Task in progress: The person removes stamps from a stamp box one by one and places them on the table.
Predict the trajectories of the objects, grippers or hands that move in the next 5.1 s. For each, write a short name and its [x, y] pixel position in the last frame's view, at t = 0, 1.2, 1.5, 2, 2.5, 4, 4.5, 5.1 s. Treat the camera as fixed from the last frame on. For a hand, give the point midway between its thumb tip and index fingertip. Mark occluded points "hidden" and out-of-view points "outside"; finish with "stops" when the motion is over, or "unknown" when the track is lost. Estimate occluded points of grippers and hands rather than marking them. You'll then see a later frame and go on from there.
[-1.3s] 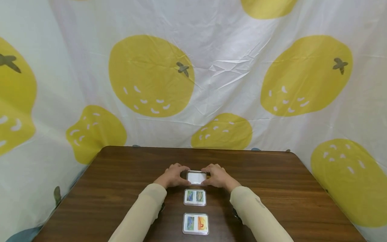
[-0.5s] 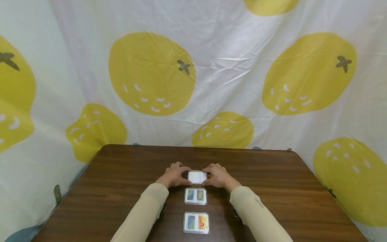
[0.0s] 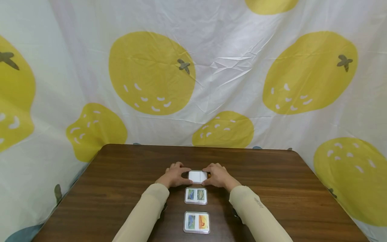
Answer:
left hand: [194, 172] [188, 170] [184, 175] [186, 184] [188, 189] [191, 191] stops
right hand: [204, 174] [208, 169] [215, 169] [217, 176] [210, 187] [202, 191] stops

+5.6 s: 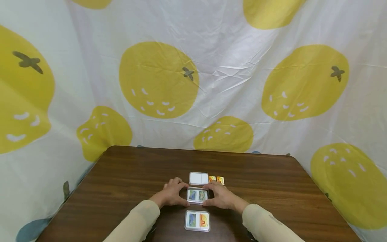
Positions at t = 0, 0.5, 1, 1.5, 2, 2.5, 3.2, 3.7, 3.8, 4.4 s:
clear plastic box lid: [198, 194] [199, 194] [207, 194] [222, 195] [237, 197] [241, 199] stops

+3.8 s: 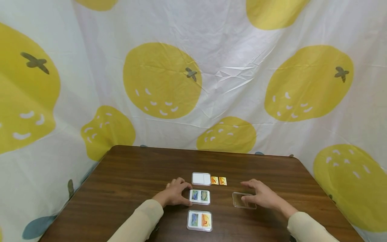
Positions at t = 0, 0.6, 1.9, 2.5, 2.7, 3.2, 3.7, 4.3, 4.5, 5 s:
right hand: [241, 186] [230, 177] [209, 183] [208, 187] stops

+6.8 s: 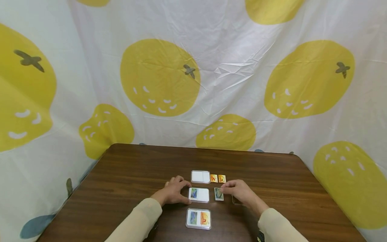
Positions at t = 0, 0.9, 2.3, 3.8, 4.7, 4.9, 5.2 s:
right hand: [221, 186] [226, 187] [227, 189] [216, 176] [201, 182] [201, 183] [199, 185]

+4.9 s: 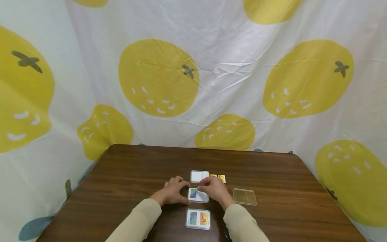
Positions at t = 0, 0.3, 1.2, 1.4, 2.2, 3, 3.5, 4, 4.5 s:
blue-green landscape stamp: [193, 194] [193, 194] [194, 193] [195, 192] [195, 192] [205, 187] [213, 193] stops
right hand: [200, 183] [199, 185] [198, 186] [198, 186] [198, 184] [209, 182] [216, 186] stops

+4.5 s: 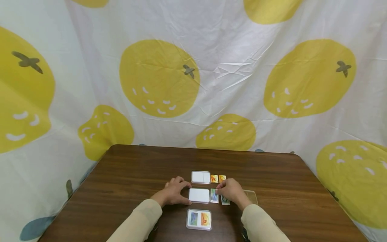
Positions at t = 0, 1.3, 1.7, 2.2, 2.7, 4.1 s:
clear plastic box lid: [251, 196] [251, 196] [251, 196] [251, 196] [242, 195] [243, 193]
right hand: [217, 188] [220, 184] [229, 182] [240, 184] [250, 189] [248, 192]

